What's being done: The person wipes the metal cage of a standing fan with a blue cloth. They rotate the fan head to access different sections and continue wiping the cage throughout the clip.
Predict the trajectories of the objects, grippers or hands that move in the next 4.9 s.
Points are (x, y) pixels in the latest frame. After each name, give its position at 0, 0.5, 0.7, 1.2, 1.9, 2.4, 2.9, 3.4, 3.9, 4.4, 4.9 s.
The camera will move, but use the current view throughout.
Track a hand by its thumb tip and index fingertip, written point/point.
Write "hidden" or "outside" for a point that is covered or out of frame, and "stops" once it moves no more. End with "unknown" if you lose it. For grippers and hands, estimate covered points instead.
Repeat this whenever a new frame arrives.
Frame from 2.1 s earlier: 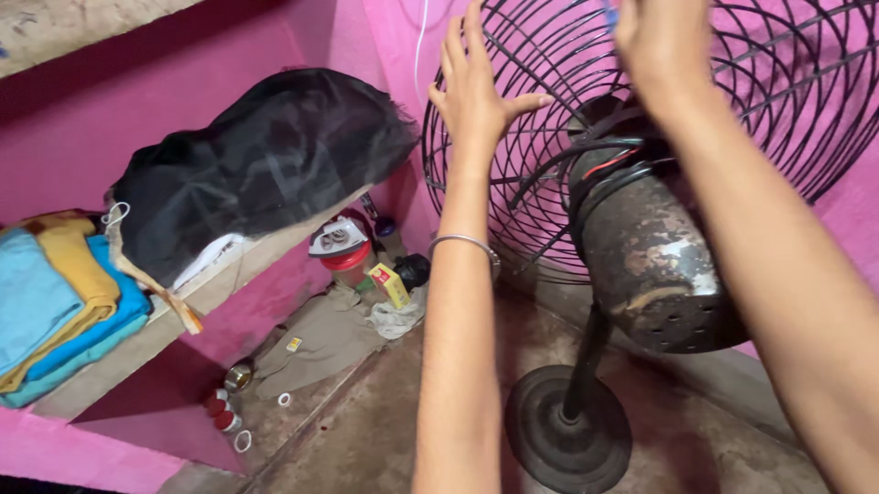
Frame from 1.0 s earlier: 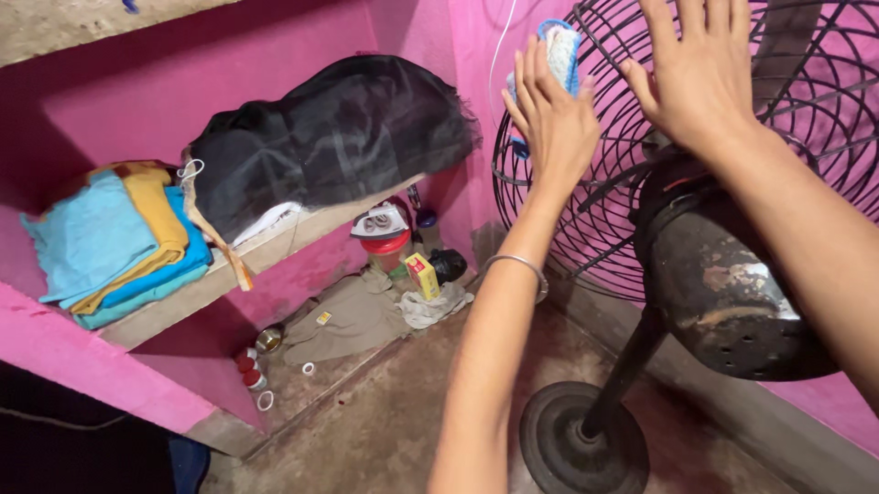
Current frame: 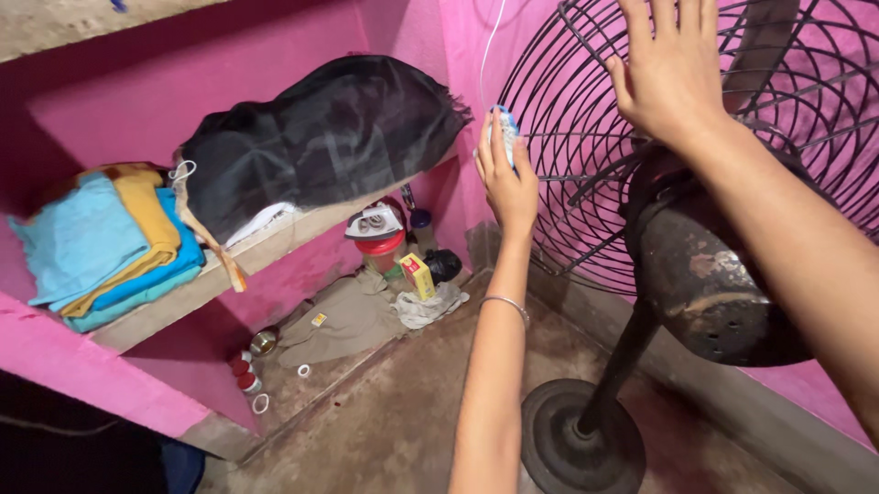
black metal pedestal fan: (687, 178) (692, 182) (689, 186) (692, 186) (698, 182) (699, 191) (700, 189) (696, 192) (695, 180) (687, 177) (694, 172)
small blue and white cloth: (503, 134) (584, 63) (572, 76) (552, 106) (564, 96) (547, 131) (576, 121) (584, 135) (564, 175) (500, 199) (500, 193)
left hand: (515, 139)/(497, 109) (602, 85)/(601, 21) (580, 104)/(582, 35) (566, 135)/(540, 75) (566, 129)/(600, 65) (559, 154)/(582, 117) (571, 154)/(592, 116) (582, 166)/(598, 148) (563, 201)/(578, 176) (498, 217)/(492, 198) (507, 208)/(494, 189)
right hand: (615, 61)/(631, 5) (631, 72)/(626, 6) (637, 71)/(622, 11) (635, 74)/(629, 13) (633, 75)/outside (637, 76)/(628, 2) (641, 77)/outside (641, 78)/(639, 4) (642, 67)/(639, 12) (543, 259)/(539, 210) (557, 266)/(545, 213)

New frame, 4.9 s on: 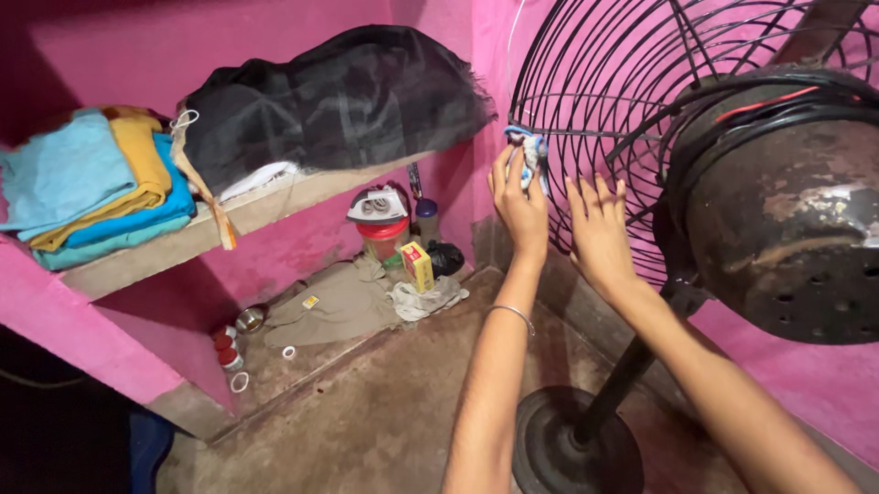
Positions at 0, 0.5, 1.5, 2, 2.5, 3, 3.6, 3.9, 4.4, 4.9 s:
small blue and white cloth: (529, 154) (557, 243) (580, 158) (579, 185) (586, 219) (583, 173) (600, 185) (612, 173) (615, 205) (806, 6)
left hand: (535, 171)/(523, 148) (564, 249)/(562, 240) (526, 124)/(512, 109) (551, 130)/(517, 111) (549, 125)/(515, 110) (552, 129)/(519, 113) (551, 125)/(517, 111) (551, 125)/(518, 111) (549, 125)/(513, 109) outside
right hand: (579, 243)/(574, 181) (577, 245)/(575, 184) (565, 194)/(545, 158) (565, 218)/(548, 187) (583, 243)/(560, 212) (566, 205)/(548, 176) (599, 223)/(579, 191) (607, 204)/(583, 169) (626, 241)/(601, 208) (863, 22)/outside

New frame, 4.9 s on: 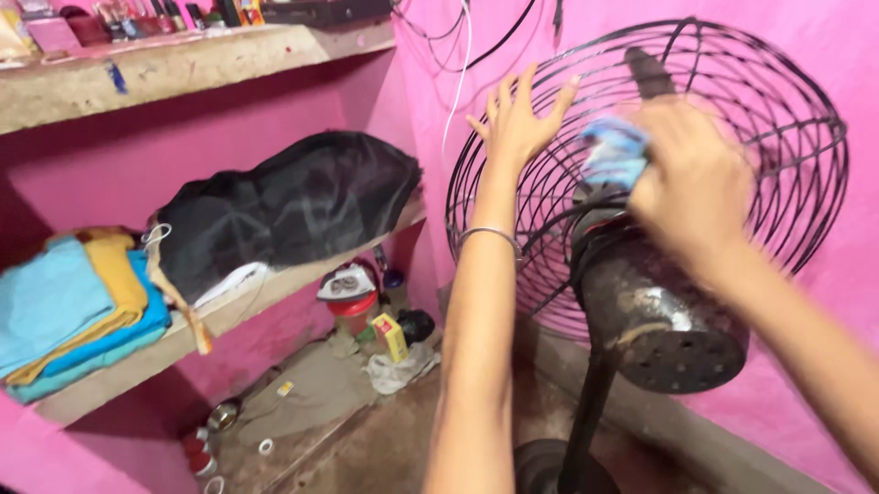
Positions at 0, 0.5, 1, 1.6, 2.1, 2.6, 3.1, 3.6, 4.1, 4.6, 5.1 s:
black metal pedestal fan: (625, 226) (640, 204) (600, 209) (587, 197) (605, 202) (570, 192) (567, 238) (553, 225) (555, 231) (552, 232) (537, 224)
small blue and white cloth: (615, 154) (730, 46) (654, 41) (645, 49) (656, 75) (732, 271) (633, 424) (678, 370) (721, 258) (704, 242) (675, 228)
left hand: (568, 95)/(525, 64) (546, 92)/(544, 47) (486, 110)/(481, 55) (490, 104)/(478, 54) (492, 136)/(468, 118) (488, 92)/(439, 94) (548, 117)/(531, 58) (551, 103)/(499, 58) (521, 98)/(457, 93) (478, 115)/(449, 130) (479, 111)/(443, 140)
right hand: (651, 163)/(633, 128) (747, 51)/(768, 14) (660, 52)/(673, 2) (668, 52)/(666, 7) (671, 66)/(666, 42) (716, 240)/(713, 251) (684, 337)/(653, 325) (697, 270)/(667, 270) (719, 238)/(718, 248) (716, 230)/(705, 244) (662, 195)/(666, 212)

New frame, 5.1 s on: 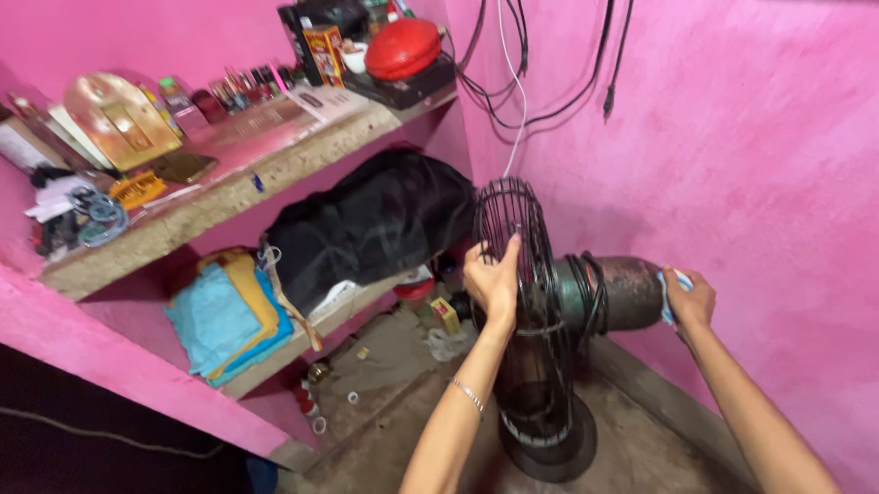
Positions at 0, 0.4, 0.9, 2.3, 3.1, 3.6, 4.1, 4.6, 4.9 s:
black metal pedestal fan: (556, 298) (569, 293) (578, 291) (555, 295) (554, 280) (554, 296) (562, 320) (559, 314) (558, 314)
small blue and white cloth: (673, 294) (644, 302) (653, 280) (634, 303) (685, 241) (591, 220) (589, 225) (560, 211) (564, 206)
left hand: (513, 237)/(486, 246) (537, 251)/(511, 255) (610, 284)/(556, 269) (493, 221)/(498, 220) (534, 214)/(519, 214) (518, 219)/(514, 219) (525, 225)/(523, 218) (524, 230)/(523, 215) (523, 231)/(520, 218)
right hand: (665, 267)/(669, 276) (644, 271)/(654, 273) (643, 246)/(650, 245) (605, 302)/(627, 266) (656, 235)/(660, 208) (563, 234)/(594, 192) (571, 228)/(577, 208) (548, 230)/(553, 212) (563, 218)/(569, 206)

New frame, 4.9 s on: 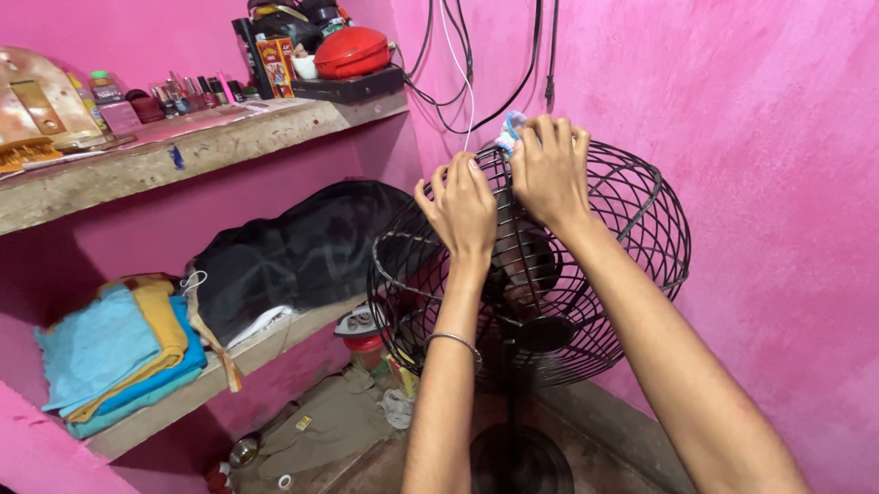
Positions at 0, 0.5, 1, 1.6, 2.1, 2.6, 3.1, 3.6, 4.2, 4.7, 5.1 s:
small blue and white cloth: (516, 134) (541, 138) (631, 152) (521, 150) (524, 154) (568, 156) (637, 168) (549, 153) (537, 160) (582, 157) (631, 161)
left hand: (473, 164)/(470, 156) (474, 168)/(471, 160) (472, 170)/(465, 157) (485, 176)/(476, 174) (487, 181)/(479, 181) (488, 181)/(482, 181) (487, 182)/(481, 182) (486, 181)/(481, 179) (489, 181)/(482, 179) (488, 179)/(482, 179) (495, 174)/(486, 169)
right hand: (516, 147)/(522, 136) (543, 146)/(548, 134) (635, 156)/(642, 142) (516, 170)/(511, 149) (537, 168)/(532, 149) (586, 163)/(580, 149) (649, 177)/(644, 158) (562, 164)/(560, 145) (548, 173)/(547, 162) (590, 168)/(592, 161) (638, 170)/(639, 165)

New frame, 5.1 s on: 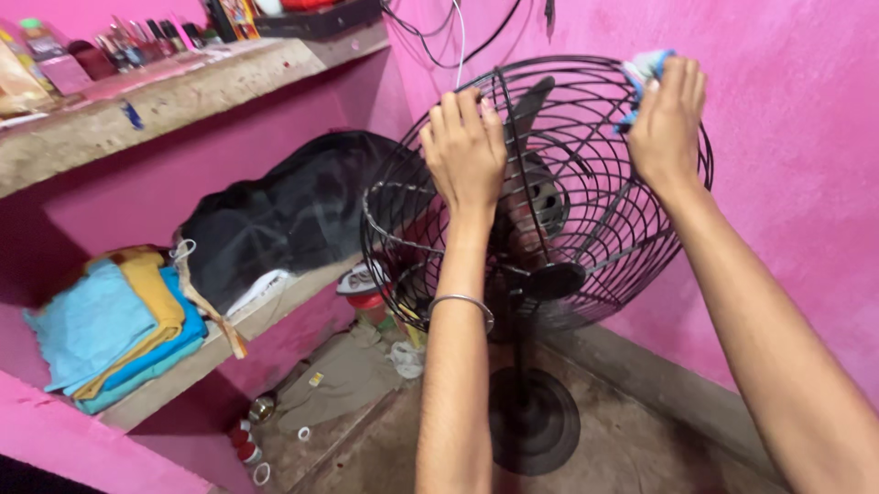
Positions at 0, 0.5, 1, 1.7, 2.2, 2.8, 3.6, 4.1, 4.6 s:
small blue and white cloth: (646, 77) (580, 60) (532, 89) (602, 82) (655, 88) (518, 93) (569, 84) (649, 90) (532, 113)
right hand: (653, 87)/(655, 80) (586, 87)/(588, 72) (536, 123)/(539, 95) (600, 102)/(609, 90) (653, 97)/(658, 92) (515, 121)/(515, 101) (571, 112)/(576, 92) (641, 108)/(647, 99) (527, 149)/(529, 125)

